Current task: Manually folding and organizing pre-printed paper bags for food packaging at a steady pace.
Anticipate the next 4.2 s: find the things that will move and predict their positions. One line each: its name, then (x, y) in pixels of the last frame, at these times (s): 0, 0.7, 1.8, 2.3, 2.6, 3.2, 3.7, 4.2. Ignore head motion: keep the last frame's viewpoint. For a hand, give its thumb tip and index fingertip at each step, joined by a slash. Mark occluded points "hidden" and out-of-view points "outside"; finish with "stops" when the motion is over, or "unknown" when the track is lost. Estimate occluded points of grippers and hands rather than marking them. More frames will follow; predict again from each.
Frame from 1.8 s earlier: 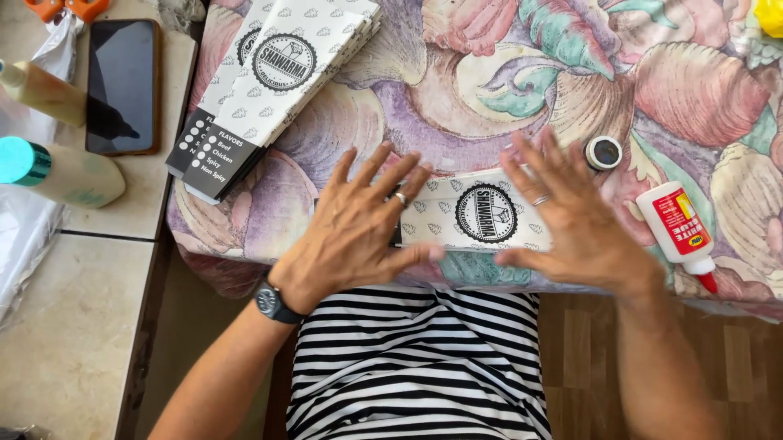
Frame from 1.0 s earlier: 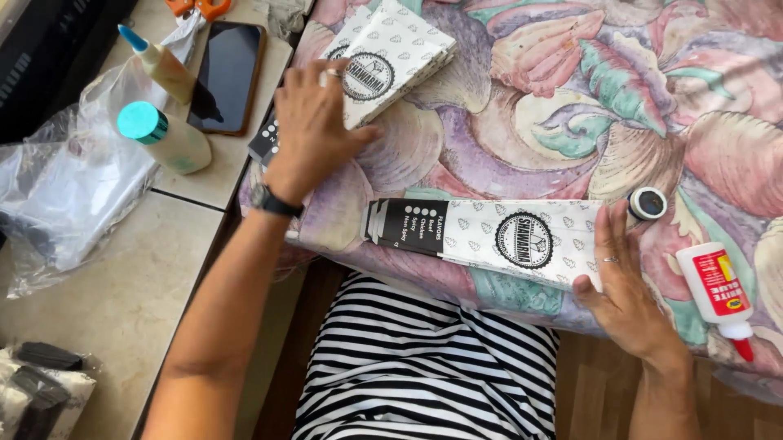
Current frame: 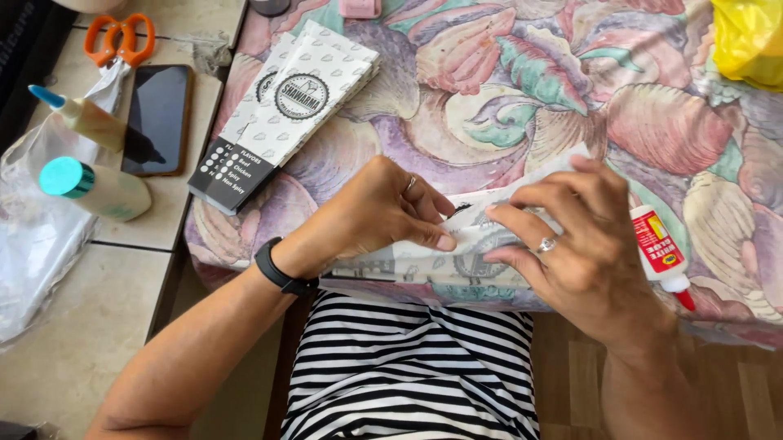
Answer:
bunch of printed shawarma paper bags: (471, 238) (502, 393) (469, 305) (510, 373) (522, 310) (464, 287) (491, 356) (534, 329)
printed shawarma paper bag: hidden (462, 199) (440, 217) hidden hidden hidden hidden hidden
left hand: (453, 248)/(431, 239) (446, 191)/(433, 196) (462, 292)/(453, 287) (425, 184)/(412, 194) (441, 278)/(411, 249) (443, 289)/(440, 279) (425, 180)/(419, 185) (431, 261)/(413, 232)
right hand: (479, 253)/(493, 212) (558, 399)/(541, 390) (495, 300)/(516, 301) (520, 419)/(511, 405) (549, 333)/(517, 327) (477, 282)/(485, 269) (503, 377)/(511, 373) (546, 351)/(536, 353)

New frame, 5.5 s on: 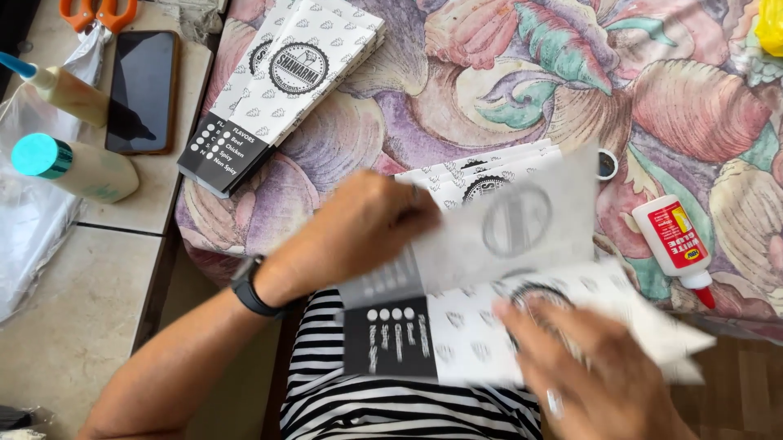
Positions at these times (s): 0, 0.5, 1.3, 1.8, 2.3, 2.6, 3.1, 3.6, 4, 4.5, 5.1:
bunch of printed shawarma paper bags: (508, 330) (541, 377) (473, 300) (492, 294) (557, 420) (520, 382) (655, 222) (642, 222) stops
printed shawarma paper bag: (483, 238) (469, 210) (461, 212) (461, 212) hidden hidden hidden hidden hidden hidden hidden
printed shawarma paper bag: hidden hidden hidden hidden (452, 178) (458, 181) (447, 176) (439, 189) (447, 194) (451, 209) (443, 205)
left hand: (440, 217)/(435, 228) (437, 227)/(408, 225) (455, 296)/(449, 292) (458, 268)/(448, 272) (406, 122)/(376, 139) (402, 126)/(392, 135) (405, 170)/(390, 121) (387, 202)/(398, 117) (368, 154)/(388, 150) (406, 247)/(406, 207) (390, 231)/(394, 225)
right hand: (521, 345)/(516, 328) (549, 384)/(542, 380) (489, 294)/(498, 275) (481, 315)/(503, 319) outside (556, 387)/(558, 383) (725, 204)/(743, 174) (499, 225)/(496, 183) (550, 176)/(569, 154) (477, 255)/(485, 233) (499, 244)/(490, 244)

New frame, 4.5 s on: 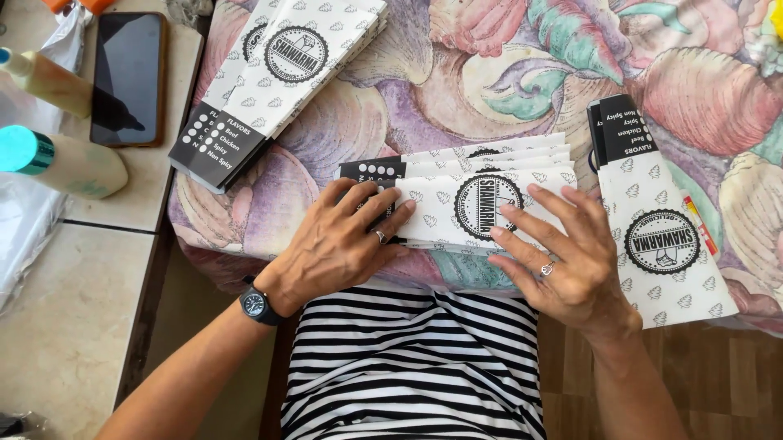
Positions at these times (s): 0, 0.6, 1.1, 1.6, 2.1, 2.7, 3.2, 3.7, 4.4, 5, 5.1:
bunch of printed shawarma paper bags: (655, 218) (655, 218) (655, 218) (655, 218) (655, 218) (646, 226) (646, 262) (583, 218) (610, 402) (494, 290) (493, 289)
printed shawarma paper bag: hidden hidden hidden hidden hidden hidden hidden hidden (479, 167) (466, 207) (466, 207)
left hand: (411, 246)/(410, 205) (394, 229)/(397, 223) (391, 231)/(392, 229) (438, 223)/(419, 222) (400, 224)/(347, 156) (407, 248)/(346, 159) (547, 206)/(532, 198) (500, 206)/(485, 210) (386, 161)/(395, 161) (462, 293)/(445, 281) (452, 273)/(445, 275)
right hand: (484, 254)/(493, 232) (506, 242)/(497, 243) (483, 222)/(477, 211) (464, 237)/(485, 156) (467, 240)/(495, 151) (680, 220)/(685, 204) (705, 229)/(677, 212) (590, 234)/(615, 176) outside/(628, 392) (535, 273)/(528, 278) (519, 277)/(517, 261)

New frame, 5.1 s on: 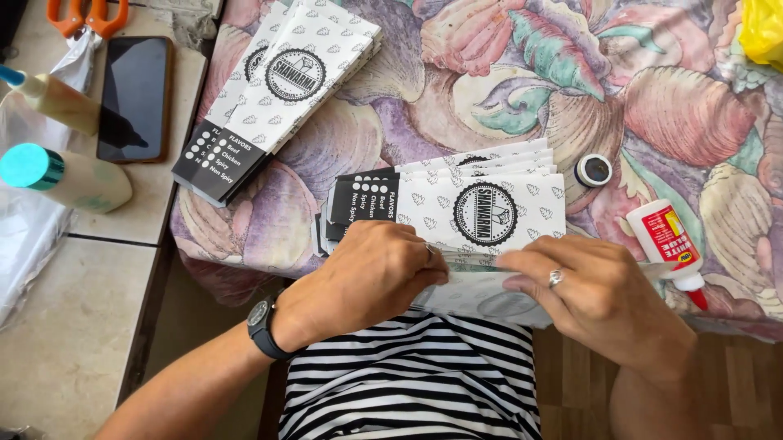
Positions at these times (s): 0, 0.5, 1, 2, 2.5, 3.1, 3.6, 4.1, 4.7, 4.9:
bunch of printed shawarma paper bags: (483, 287) (480, 305) (476, 282) (534, 345) (594, 407) (656, 206) (653, 165) stops
printed shawarma paper bag: hidden hidden hidden (514, 207) (448, 188) (448, 182) (455, 190) (455, 180) (458, 206) (453, 214)
left hand: (446, 275)/(439, 278) (446, 284)/(439, 281) (441, 281)/(431, 277) (408, 179)/(405, 200) (369, 154)/(364, 157) (381, 197)/(358, 156) (349, 150)/(364, 155) (352, 168)/(355, 151) (353, 222)/(354, 219) (383, 261)/(352, 229)
right hand: (509, 277)/(507, 261) (499, 281)/(505, 257) (509, 271)/(510, 268) (500, 395)/(497, 378) outside/(621, 407) (697, 176)/(711, 140) (484, 260)/(478, 218) (483, 260)/(477, 219) (508, 256)/(527, 242) (478, 260)/(484, 217)

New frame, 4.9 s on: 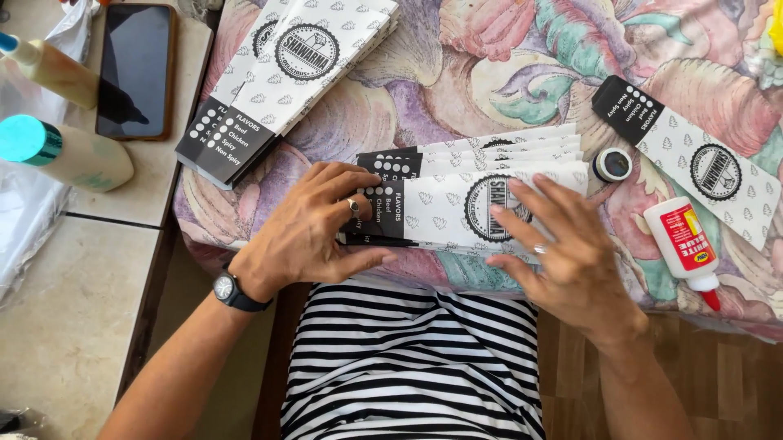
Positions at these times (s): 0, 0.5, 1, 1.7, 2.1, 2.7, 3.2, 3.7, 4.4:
bunch of printed shawarma paper bags: (697, 156) (697, 156) (697, 156) (694, 157) (690, 173) (503, 180) (472, 172) (484, 170) (471, 189)
stack of folded shawarma paper bags: (462, 230) (462, 230) (462, 230) (462, 230) (462, 230) (462, 230) (462, 230) (467, 210) (466, 218)
left hand: (394, 254)/(363, 219) (398, 235)/(405, 204) (437, 220)/(429, 158) (442, 231)/(421, 168) (387, 212)/(407, 185) (360, 169)/(362, 143) (428, 200)/(442, 154) (425, 185)/(429, 169) (454, 214)/(452, 154)
right hand: (491, 255)/(499, 212) (488, 240)/(489, 203) (464, 227)/(470, 168) (678, 172)/(694, 137) (676, 174)/(702, 153) (477, 226)/(477, 197) (478, 197)/(470, 147) (474, 239)/(476, 223) (463, 206)/(468, 148)

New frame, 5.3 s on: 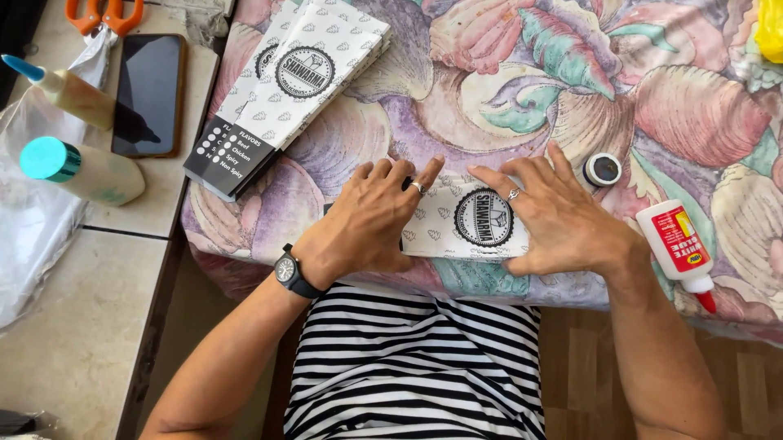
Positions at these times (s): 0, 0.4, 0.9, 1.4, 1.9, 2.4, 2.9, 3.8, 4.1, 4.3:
bunch of printed shawarma paper bags: (290, 93) (290, 93) (290, 93) (290, 93) (290, 93) (294, 90) (395, 27) (508, 335) (535, 406) (512, 392)
printed shawarma paper bag: hidden hidden hidden hidden hidden hidden hidden (471, 199) (467, 224) (471, 221)
left hand: (415, 264)/(441, 156) (416, 276)/(427, 173) (393, 255)/(419, 178) (445, 242)/(440, 179) (435, 242)/(421, 176) (305, 125)/(281, 111) (368, 66)/(350, 106) (434, 136)/(427, 140) (442, 202)/(443, 197) (448, 250)/(444, 233)
right hand: (504, 275)/(471, 171) (505, 278)/(466, 177) (510, 273)/(481, 179) (454, 239)/(451, 181) (495, 242)/(516, 174) (547, 255)/(555, 177) (592, 213)/(628, 158) unknown

